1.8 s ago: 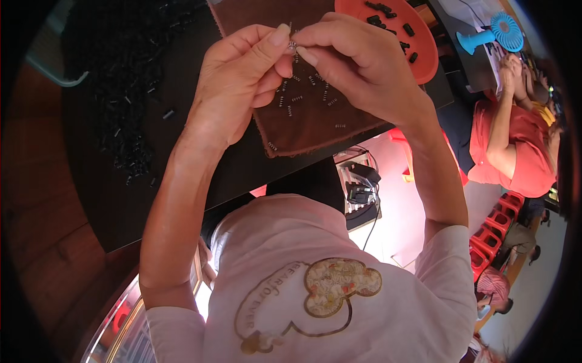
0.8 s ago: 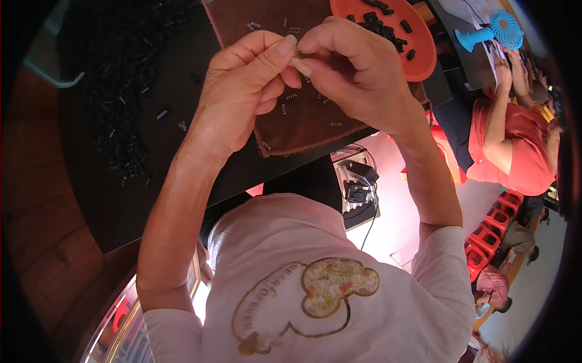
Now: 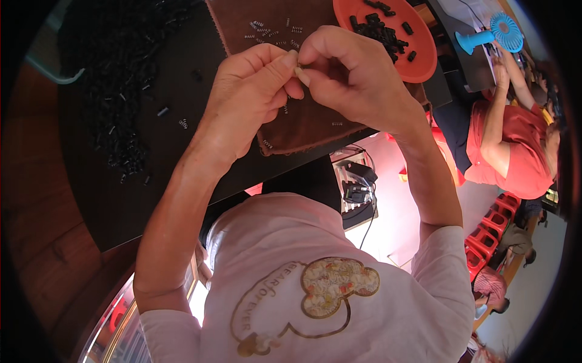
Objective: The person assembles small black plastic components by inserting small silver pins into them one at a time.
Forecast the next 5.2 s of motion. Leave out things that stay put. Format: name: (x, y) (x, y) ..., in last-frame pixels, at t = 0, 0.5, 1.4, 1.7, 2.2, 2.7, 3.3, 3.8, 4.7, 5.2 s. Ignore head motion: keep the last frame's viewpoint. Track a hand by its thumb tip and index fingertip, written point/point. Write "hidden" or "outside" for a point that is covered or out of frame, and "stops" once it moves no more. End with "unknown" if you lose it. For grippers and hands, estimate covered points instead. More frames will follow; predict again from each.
small clump of silver springs: (183, 123) (183, 123) (183, 123) (183, 123) (183, 123) (183, 123) (185, 116) (242, 73) hidden hidden
left hand: (291, 52)/(299, 73) (287, 49)/(295, 71) (294, 58)/(293, 64) (278, 63)/(278, 72) (271, 91)/(269, 88) (124, 138)/(132, 131) (150, 138)/(158, 133) (187, 89)/(192, 90) (283, 118)/(277, 116) (167, 192)/(165, 190)
right hand: (306, 74)/(308, 60) (305, 77)/(307, 63) (314, 54)/(309, 69) (321, 72)/(323, 73) (351, 77)/(347, 71) (212, 124)/(219, 114) (193, 111)/(198, 104) (256, 77)/(260, 73) (345, 63)/(339, 52) (306, 68)/(299, 59)

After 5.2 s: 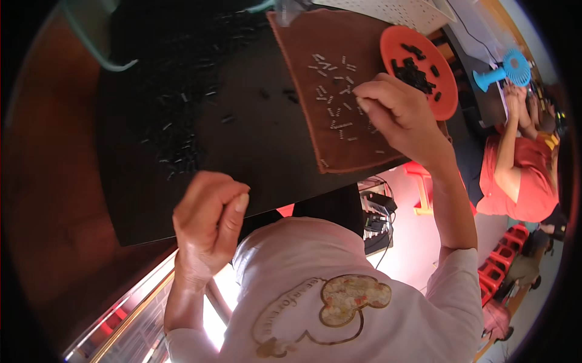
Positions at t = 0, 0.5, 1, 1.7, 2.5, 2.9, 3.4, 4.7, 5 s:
black plastic sleeve: hidden hidden (252, 181) (266, 177) (259, 156) (236, 150) (235, 151) (249, 156) (263, 171)
small silver spring: hidden hidden hidden hidden (338, 55) (262, 132) (242, 143) hidden hidden
left hand: (241, 189)/(240, 187) (246, 221)/(245, 219) (238, 190)/(250, 192) (251, 169)/(268, 176) (242, 153)/(259, 156) (222, 152)/(239, 151) (221, 153)/(236, 155) (230, 151)/(251, 146) (245, 161)/(264, 161)
right hand: (369, 101)/(365, 93) (235, 118)/(239, 110) (263, 185)/(248, 170) (364, 73)/(365, 71) (346, 54)/(337, 47) (275, 134)/(263, 126) (252, 144)/(244, 137) (252, 168)/(262, 151) (261, 163)/(269, 139)

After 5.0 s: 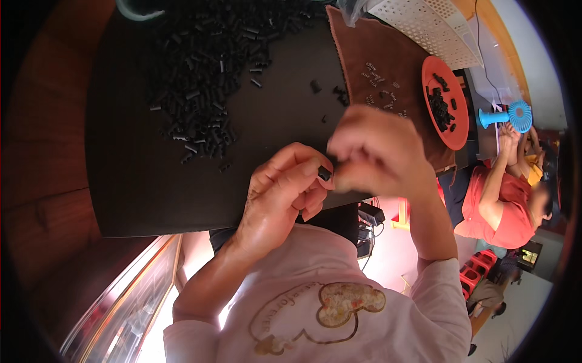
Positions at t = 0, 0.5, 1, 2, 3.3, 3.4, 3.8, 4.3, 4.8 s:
black plastic sleeve: (324, 173) (302, 152) (306, 151) (320, 162) (333, 183) (335, 185) (337, 195) (383, 173) (448, 106)
black plastic plunger: (315, 86) (313, 91) (330, 155) (330, 165) (340, 188) (341, 191) hidden hidden hidden
left hand: (305, 159)/(325, 162) (282, 145)/(303, 151) (283, 144)/(305, 149) (297, 145)/(319, 162) (317, 166)/(330, 178) (322, 169)/(335, 182) (330, 169)/(335, 192) (325, 164)/(324, 197) (330, 174)/(329, 197)
right hand: (325, 165)/(341, 141) (319, 95)/(331, 89) (334, 163)/(344, 153) (331, 169)/(342, 168) (336, 190)/(351, 187) (335, 196)/(353, 188) (335, 197)/(356, 177) (369, 184)/(390, 164) (451, 109)/(456, 112)

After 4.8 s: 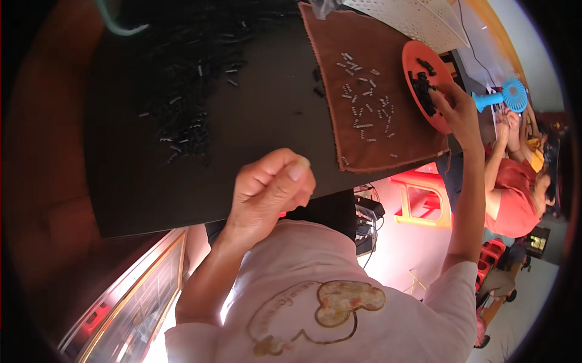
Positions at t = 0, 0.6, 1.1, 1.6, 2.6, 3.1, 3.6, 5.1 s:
black plastic sleeve: hidden hidden hidden (260, 81) (272, 151) (267, 141) (259, 150) (263, 155)
small silver spring: hidden hidden hidden hidden hidden (271, 139) (262, 150) hidden
black plastic plunger: hidden hidden hidden hidden hidden hidden (315, 93) (275, 156)
left hand: (300, 161)/(304, 185) (318, 172)/(313, 189) (282, 156)/(292, 175) (246, 137)/(270, 143) (251, 140)/(276, 156) (243, 130)/(272, 144) (235, 139)/(262, 158) (238, 140)/(265, 153)
right hand: (435, 91)/(442, 94) (263, 60)/(256, 43) (260, 74)/(255, 62) (266, 86)/(272, 77) (349, 58)/(354, 57) (284, 137)/(284, 133) (339, 86)/(336, 81) (291, 158)/(291, 152)

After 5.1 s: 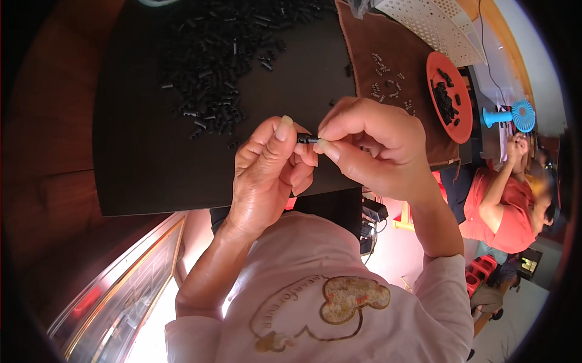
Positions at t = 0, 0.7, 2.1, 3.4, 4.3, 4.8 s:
black plastic sleeve: (303, 138) (314, 149) (356, 162) hidden hidden hidden
black plastic plunger: (315, 140) (322, 151) hidden hidden hidden hidden
left hand: (278, 119)/(303, 137) (290, 119)/(302, 159) (301, 126)/(312, 180) (336, 185)/(309, 202) (273, 134)/(294, 125) (322, 143)/(324, 135)
right hand: (331, 144)/(333, 138) (341, 155)/(333, 154) (349, 164)/(377, 154) (259, 113)/(256, 101) (297, 110)/(284, 66) (384, 128)/(391, 101)

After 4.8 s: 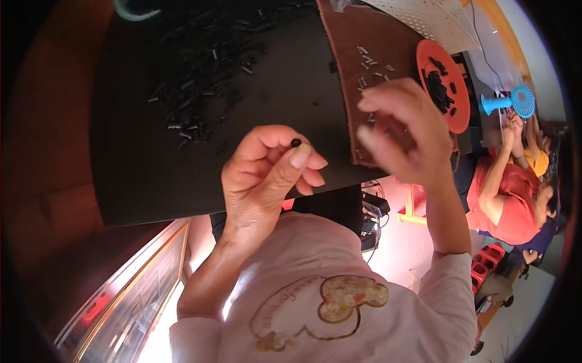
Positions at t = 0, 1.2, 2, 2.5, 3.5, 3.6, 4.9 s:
black plastic sleeve: (296, 143) (304, 150) (299, 140) (279, 137) (284, 137) (287, 137) (284, 141)
small silver spring: hidden hidden hidden (276, 131) (288, 138) stops
black plastic plunger: (333, 67) (333, 67) (333, 67) (333, 67) (333, 67) (333, 67) (301, 142)
left hand: (299, 147)/(303, 138) (294, 149)/(306, 141) (280, 137)/(300, 129) (257, 128)/(280, 124) (268, 132)/(285, 128) (268, 131)/(285, 127) (262, 132)/(279, 128)
right hand: (366, 126)/(370, 98) (373, 64)/(372, 62) (372, 62)/(364, 53) (296, 131)/(286, 129) (329, 101)/(325, 89) (343, 81)/(338, 70) (315, 143)/(320, 137)

